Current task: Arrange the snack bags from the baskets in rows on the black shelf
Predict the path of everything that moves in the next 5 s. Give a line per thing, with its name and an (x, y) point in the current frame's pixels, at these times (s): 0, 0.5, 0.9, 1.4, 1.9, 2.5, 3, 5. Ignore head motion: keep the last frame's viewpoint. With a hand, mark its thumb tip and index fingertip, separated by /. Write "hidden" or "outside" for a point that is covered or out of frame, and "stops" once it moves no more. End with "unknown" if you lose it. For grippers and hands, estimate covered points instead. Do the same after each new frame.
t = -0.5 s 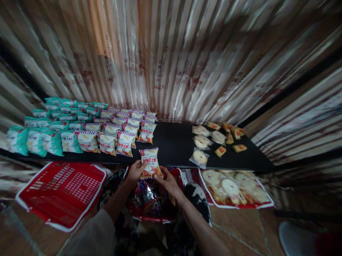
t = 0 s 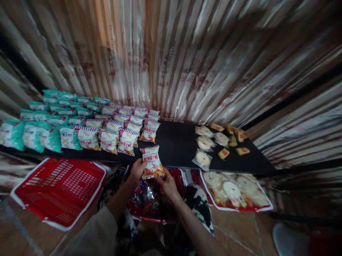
white snack bag with striped edges: (152, 162) (154, 165) (156, 160) (153, 142) (150, 140) stops
left hand: (150, 160)/(149, 161) (151, 162)/(150, 156) (151, 159)/(148, 153) (147, 160)/(148, 149) (144, 159)/(149, 149) (145, 158)/(147, 148) (146, 161)/(149, 152) (173, 200)/(172, 198)
right hand: (155, 175)/(157, 165) (164, 158)/(161, 156) (162, 148)/(163, 148) (159, 134)/(161, 134) (156, 131)/(156, 131) (154, 140)/(156, 138) (158, 144)/(159, 143) (179, 205)/(181, 187)

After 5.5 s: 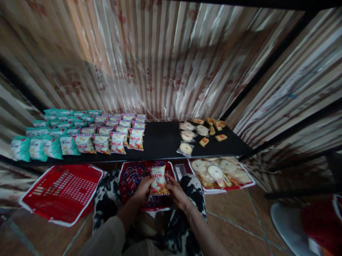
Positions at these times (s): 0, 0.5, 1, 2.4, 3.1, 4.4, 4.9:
white snack bag with striped edges: (159, 181) (153, 175) (146, 159) (135, 142) (137, 144) stops
left hand: (157, 177)/(157, 178) (152, 176)/(148, 168) (142, 167)/(139, 159) (129, 155)/(135, 146) (133, 156)/(139, 149) (134, 152)/(138, 146) (132, 154)/(138, 146)
right hand: (166, 187)/(163, 175) (155, 177)/(156, 171) (147, 163)/(150, 157) (136, 145)/(140, 139) (146, 124)/(147, 124) (142, 123)/(142, 121) (142, 123)/(142, 124)

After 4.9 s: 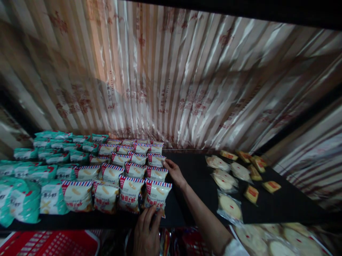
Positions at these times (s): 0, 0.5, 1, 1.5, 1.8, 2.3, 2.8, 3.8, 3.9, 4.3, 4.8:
white snack bag with striped edges: (157, 197) (157, 196) (157, 195) (157, 194) (156, 193) (154, 192) (152, 191) (151, 194) stops
left hand: (152, 224)/(161, 211) (153, 224)/(160, 210) (152, 224)/(161, 209) (151, 224)/(160, 210) (150, 224)/(159, 209) (150, 223)/(158, 209) (149, 227)/(157, 213) outside outside outside outside
right hand: (164, 163)/(162, 162) (164, 162)/(164, 161) (161, 162)/(160, 161) (163, 173)/(164, 174) (163, 171)/(164, 172) (172, 176)/(168, 175) (156, 201)/(157, 193) unknown

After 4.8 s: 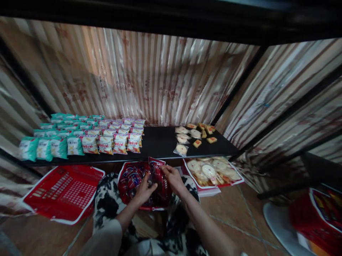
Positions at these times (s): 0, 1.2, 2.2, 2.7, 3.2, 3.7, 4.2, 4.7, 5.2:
flat red and purple snack packet: (158, 176) (165, 148) (168, 136) (164, 131) (159, 130) (154, 129) (153, 129) (152, 127) (152, 127)
left hand: (157, 184)/(150, 173) (158, 160)/(160, 159) (165, 150)/(164, 145) (153, 135)/(160, 137) (156, 132)/(154, 129) (151, 133)/(150, 130) (150, 134)/(149, 130) (152, 134)/(151, 130) (154, 136)/(153, 131)
right hand: (161, 166)/(159, 169) (172, 149)/(171, 147) (167, 139)/(165, 142) (165, 133)/(163, 132) (159, 130)/(157, 128) (155, 130)/(151, 127) (156, 128)/(152, 125) (153, 130)/(151, 127) (153, 130)/(151, 127)

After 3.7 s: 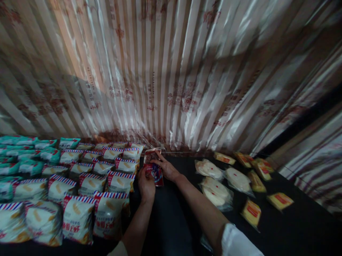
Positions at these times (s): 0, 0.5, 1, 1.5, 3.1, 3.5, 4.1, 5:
left hand: (148, 175)/(148, 167) (147, 177)/(146, 166) (151, 179)/(150, 167) (155, 182)/(154, 170) (138, 246)/(142, 221) (134, 233)/(136, 211) (133, 255)/(140, 233) unknown
right hand: (156, 169)/(149, 163) (160, 163)/(152, 156) (152, 169)/(149, 161) (153, 168)/(151, 161) unknown

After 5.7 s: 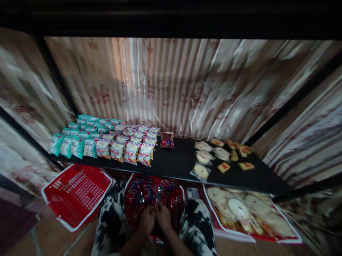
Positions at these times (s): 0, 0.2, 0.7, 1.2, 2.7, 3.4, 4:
flat red and purple snack packet: (153, 201) (153, 198) (160, 200) (165, 196) (177, 167) (179, 158) (171, 146)
left hand: (152, 211)/(155, 209) (151, 212)/(152, 206) (151, 215)/(150, 204) (157, 206)/(156, 199) (167, 155)/(168, 156) (163, 156)/(169, 151) (171, 150)/(171, 145)
right hand: (157, 205)/(153, 207) (158, 203)/(156, 206) (165, 206)/(167, 211) (171, 202)/(174, 207) (188, 156)/(186, 155) (182, 148)/(185, 146) (172, 140)/(174, 136)

